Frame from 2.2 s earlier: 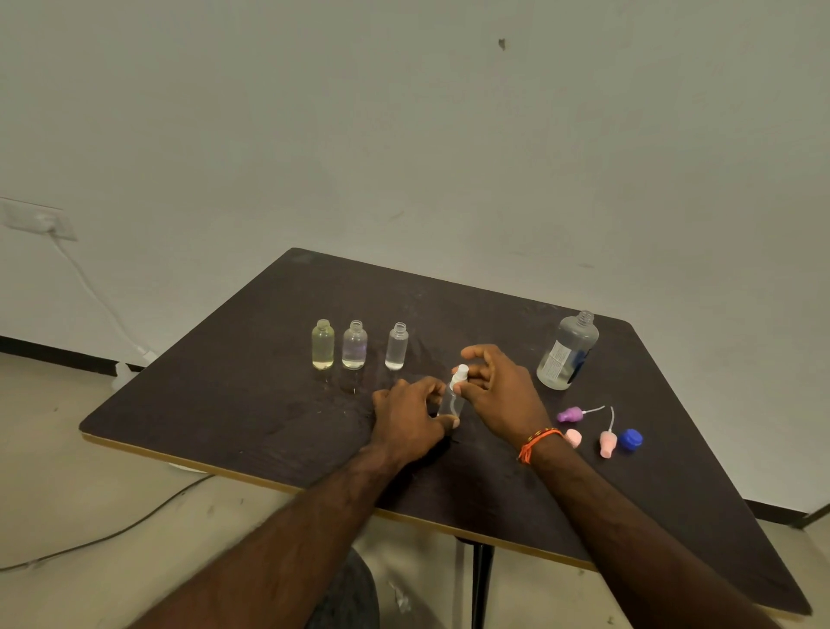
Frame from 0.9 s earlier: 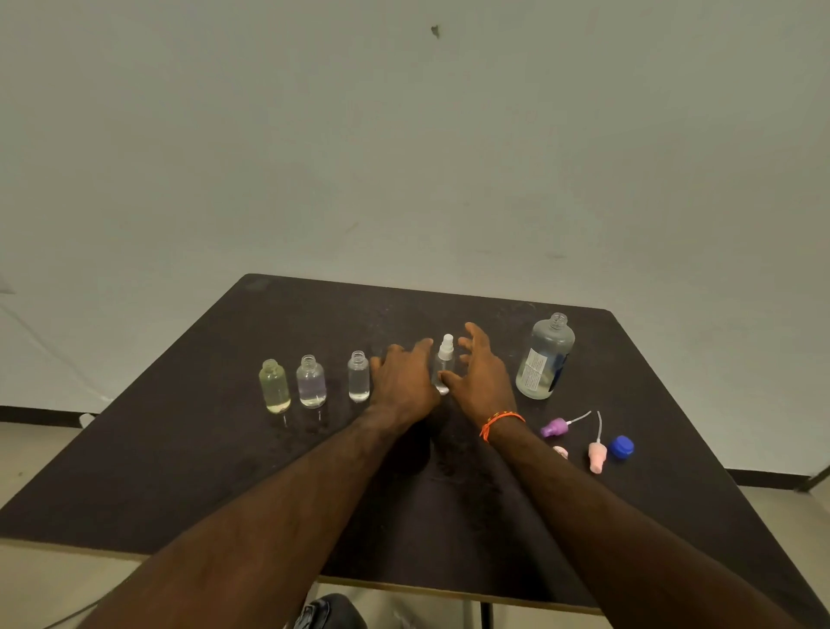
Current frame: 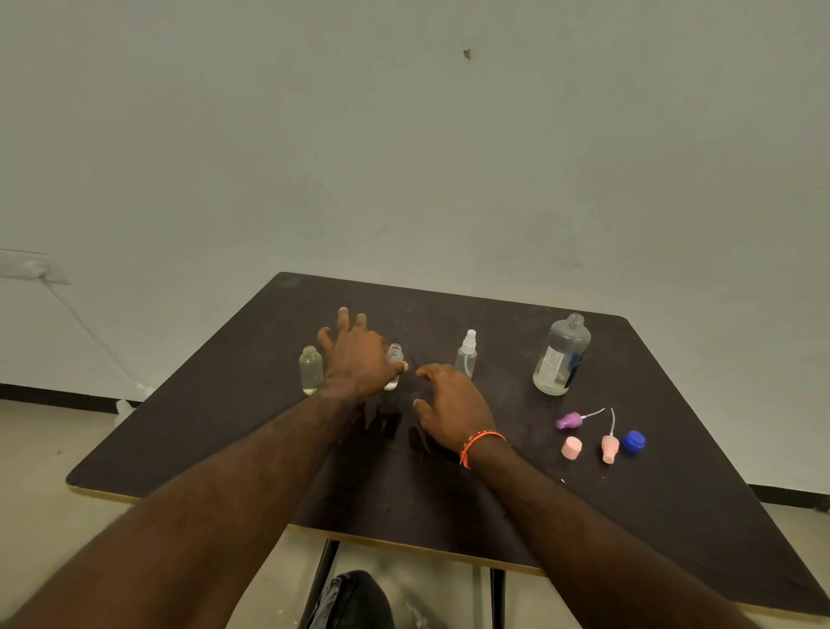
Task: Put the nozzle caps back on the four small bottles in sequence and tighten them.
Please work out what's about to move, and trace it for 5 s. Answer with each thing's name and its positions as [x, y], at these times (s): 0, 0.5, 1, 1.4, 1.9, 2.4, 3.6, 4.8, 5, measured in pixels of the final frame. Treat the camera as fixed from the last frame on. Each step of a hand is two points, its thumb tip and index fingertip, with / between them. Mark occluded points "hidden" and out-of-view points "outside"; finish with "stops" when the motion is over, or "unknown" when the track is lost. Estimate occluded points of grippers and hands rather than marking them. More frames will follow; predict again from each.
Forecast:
small slim clear bottle: [394, 366] [458, 417] [483, 431] [483, 431] [481, 431] [482, 432] [482, 433] [483, 434] [477, 430]
pink screw cap: [572, 447] [569, 446] [567, 445] [500, 403] [489, 401] [487, 405] [489, 403] [487, 404] [482, 399]
left hand: [407, 361]/[385, 355] [476, 418]/[454, 402] [497, 423]/[478, 410] [495, 424]/[478, 405] [491, 426]/[477, 411] [493, 425]/[477, 419] [493, 427]/[479, 419] [491, 426]/[477, 420] [487, 418]/[471, 415]
right hand: [417, 400]/[419, 371] [510, 425]/[507, 407] [569, 447]/[564, 430] [502, 404]/[498, 387] [483, 405]/[487, 405] [490, 397]/[481, 377] [478, 406]/[497, 379] [486, 421]/[493, 391] [481, 417]/[487, 392]

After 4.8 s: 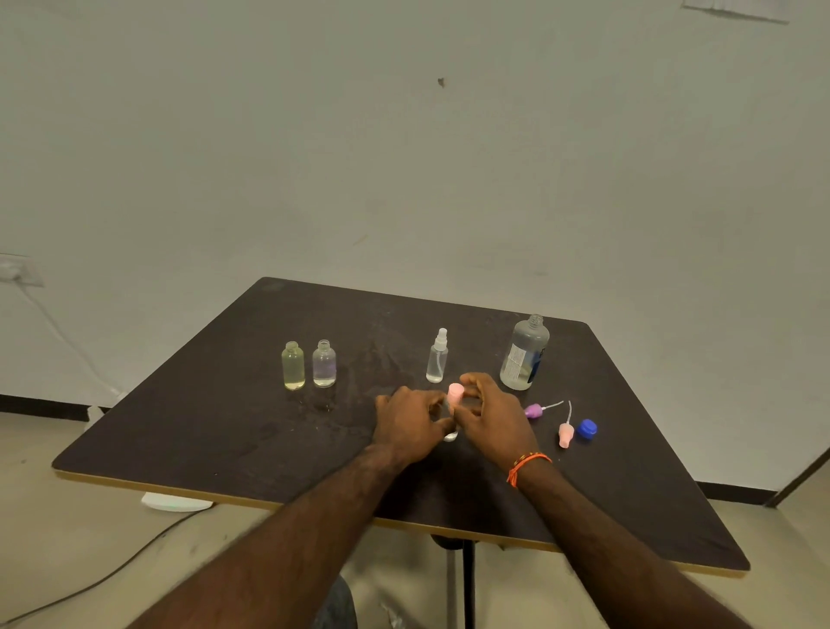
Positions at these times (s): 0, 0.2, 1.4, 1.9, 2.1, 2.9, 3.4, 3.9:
small slim clear bottle: [451, 419] [445, 415] [407, 358] stops
pink screw cap: [455, 392] [450, 388] [410, 336] stops
small purple-tinted bottle: [324, 364] [324, 364] [324, 364] [324, 365] [326, 364] [459, 415] [467, 420] [469, 421]
purple spray nozzle: [533, 411] [533, 411] [533, 411] [533, 411] [533, 411] [533, 411] [531, 413] [511, 359]
left hand: [458, 412]/[447, 408] [455, 405]/[441, 403] [396, 349]/[380, 323] [334, 362]/[312, 351] [334, 363]/[314, 357] [471, 411]/[450, 406] [479, 419]/[465, 400] [479, 423]/[463, 404]
right hand: [454, 407]/[460, 380] [449, 403]/[455, 382] [421, 381]/[412, 368] [378, 387]/[370, 373] [376, 387]/[370, 371] [498, 427]/[494, 413] [537, 420]/[526, 402] [508, 366]/[510, 357]

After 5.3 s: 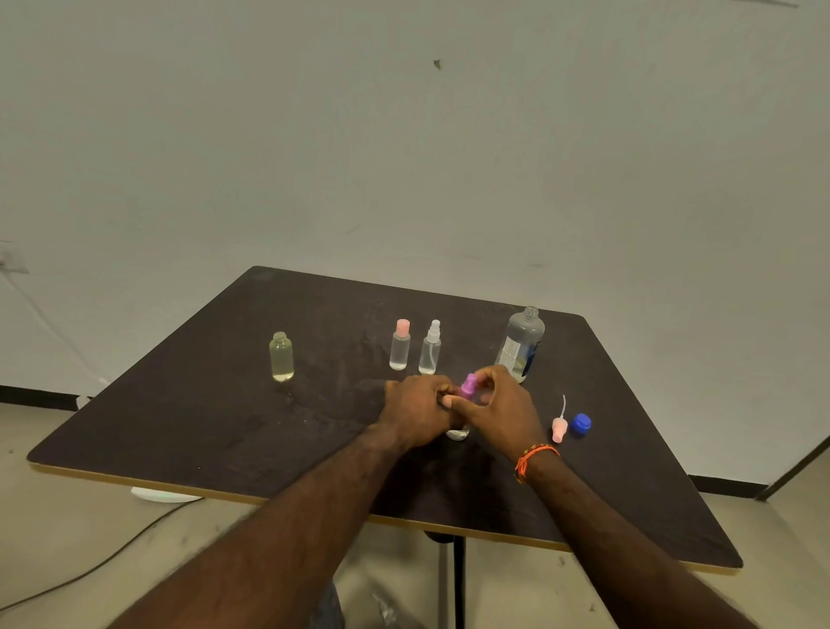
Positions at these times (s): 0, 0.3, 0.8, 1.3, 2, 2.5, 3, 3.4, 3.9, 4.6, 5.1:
small purple-tinted bottle: [458, 418] [459, 417] [459, 417] [458, 417] [459, 418] [459, 417] [460, 418] [425, 399] [376, 347] stops
purple spray nozzle: [468, 386] [469, 383] [467, 383] [468, 383] [468, 386] [469, 384] [469, 384] [424, 368] [376, 324] stops
left hand: [464, 415]/[451, 407] [469, 418]/[450, 405] [468, 419]/[451, 405] [468, 420]/[446, 407] [464, 419]/[448, 409] [469, 421]/[452, 402] [467, 423]/[452, 406] [429, 396]/[414, 388] [385, 343]/[372, 341] [360, 343]/[350, 314] [288, 352]/[260, 330]
right hand: [450, 396]/[472, 375] [467, 389]/[471, 370] [464, 391]/[470, 368] [465, 390]/[470, 364] [451, 395]/[475, 361] [464, 392]/[469, 357] [460, 396]/[470, 373] [438, 396]/[430, 383] [390, 366]/[373, 348] [389, 378]/[381, 359] [326, 388]/[324, 361]

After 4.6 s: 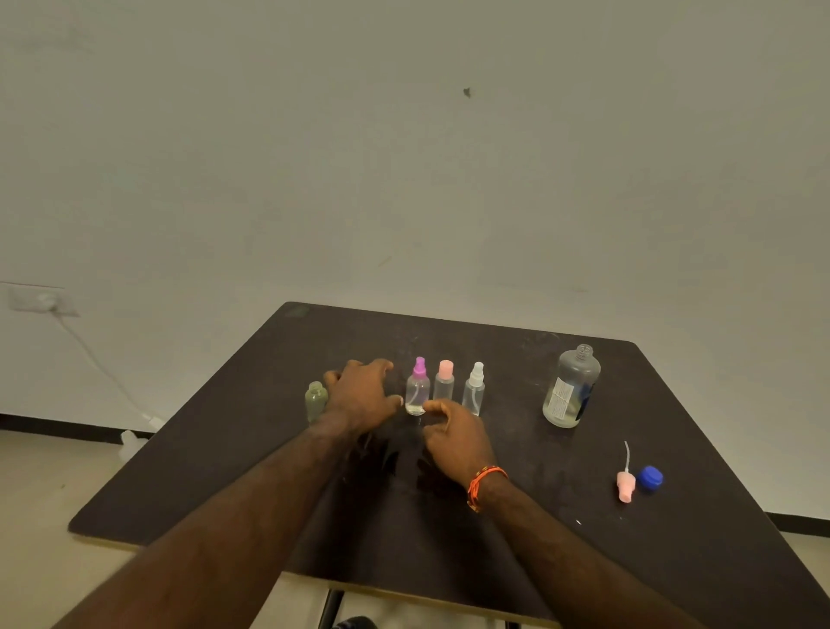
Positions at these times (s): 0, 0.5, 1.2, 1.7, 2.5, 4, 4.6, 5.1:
small yellow-tinted bottle: [315, 402] [318, 407] [383, 432] [522, 464] [529, 472] stops
pink spray nozzle: [625, 485] [625, 485] [625, 485] [621, 479] [612, 452] [551, 433] [535, 434] [533, 437]
left hand: [398, 391]/[386, 359] [324, 405]/[294, 380] [399, 423]/[381, 418] [545, 466]/[521, 450] [545, 473]/[523, 455] stops
right hand: [432, 432]/[422, 409] [366, 447]/[362, 416] [420, 451]/[415, 426] [615, 483]/[623, 465] [606, 462]/[609, 453] [558, 442]/[549, 435] [538, 440]/[536, 433] [536, 447]/[536, 440]

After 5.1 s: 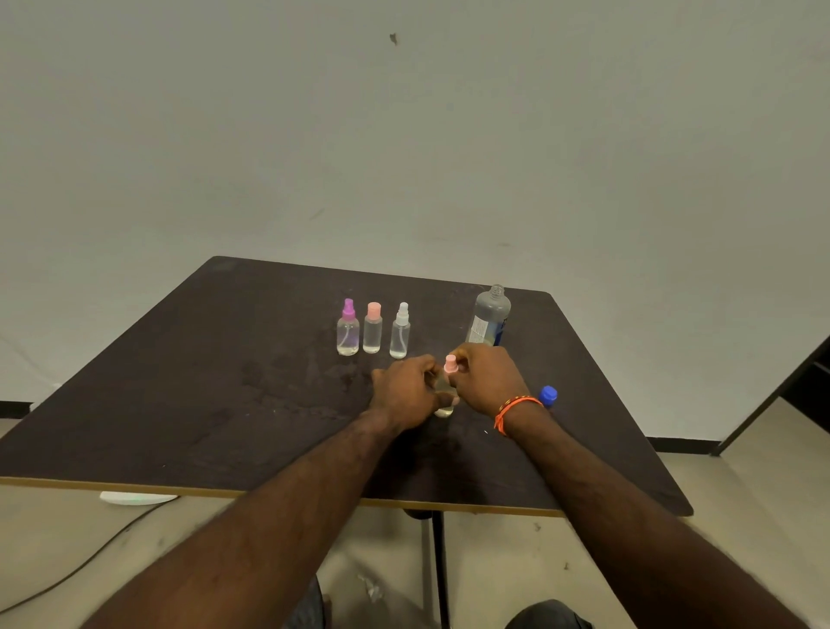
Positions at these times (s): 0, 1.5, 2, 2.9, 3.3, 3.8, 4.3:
right hand: [450, 369]/[451, 364] [447, 372]/[456, 337] [440, 374]/[461, 335] [434, 375]/[456, 338] [437, 372]/[454, 342] [444, 373]/[456, 348] [442, 391]/[450, 371]

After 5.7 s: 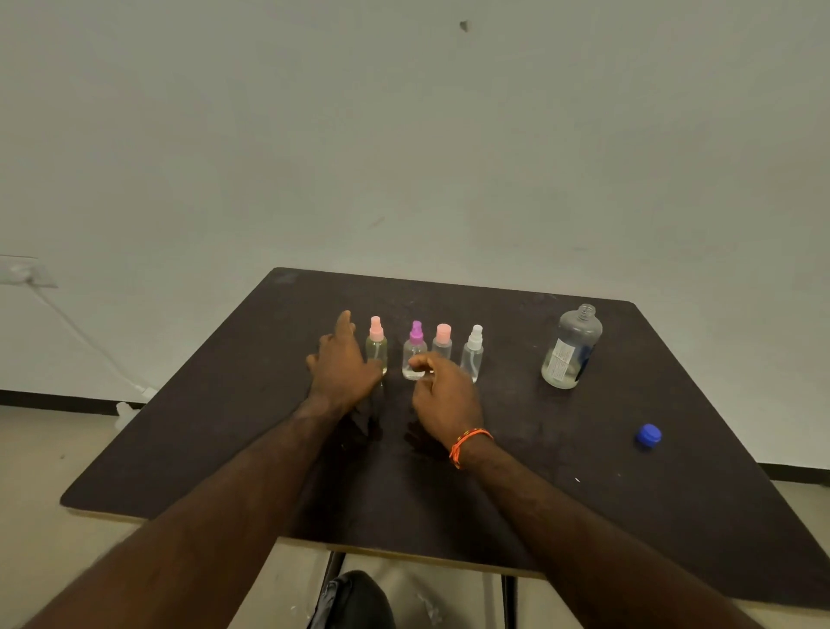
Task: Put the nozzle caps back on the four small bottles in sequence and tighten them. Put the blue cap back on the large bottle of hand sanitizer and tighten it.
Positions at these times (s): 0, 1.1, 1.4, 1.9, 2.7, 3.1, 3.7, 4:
large hand sanitizer bottle: [571, 348] [573, 348] [577, 350] [563, 407] [553, 418] stops
blue cap: [648, 436] [648, 436] [648, 436] [648, 436] [649, 432] [607, 367] [570, 366] [570, 368]
left hand: [381, 357]/[346, 311] [581, 367]/[563, 320] [591, 368]/[570, 326] [584, 431]/[551, 377] [569, 445]/[537, 385] [568, 446]/[537, 390] stops
right hand: [433, 384]/[415, 367] [591, 369]/[600, 335] [590, 367]/[588, 337] [584, 423]/[576, 389] [654, 443]/[644, 424] [610, 375]/[608, 356] [579, 373]/[567, 354] [561, 374]/[573, 368]

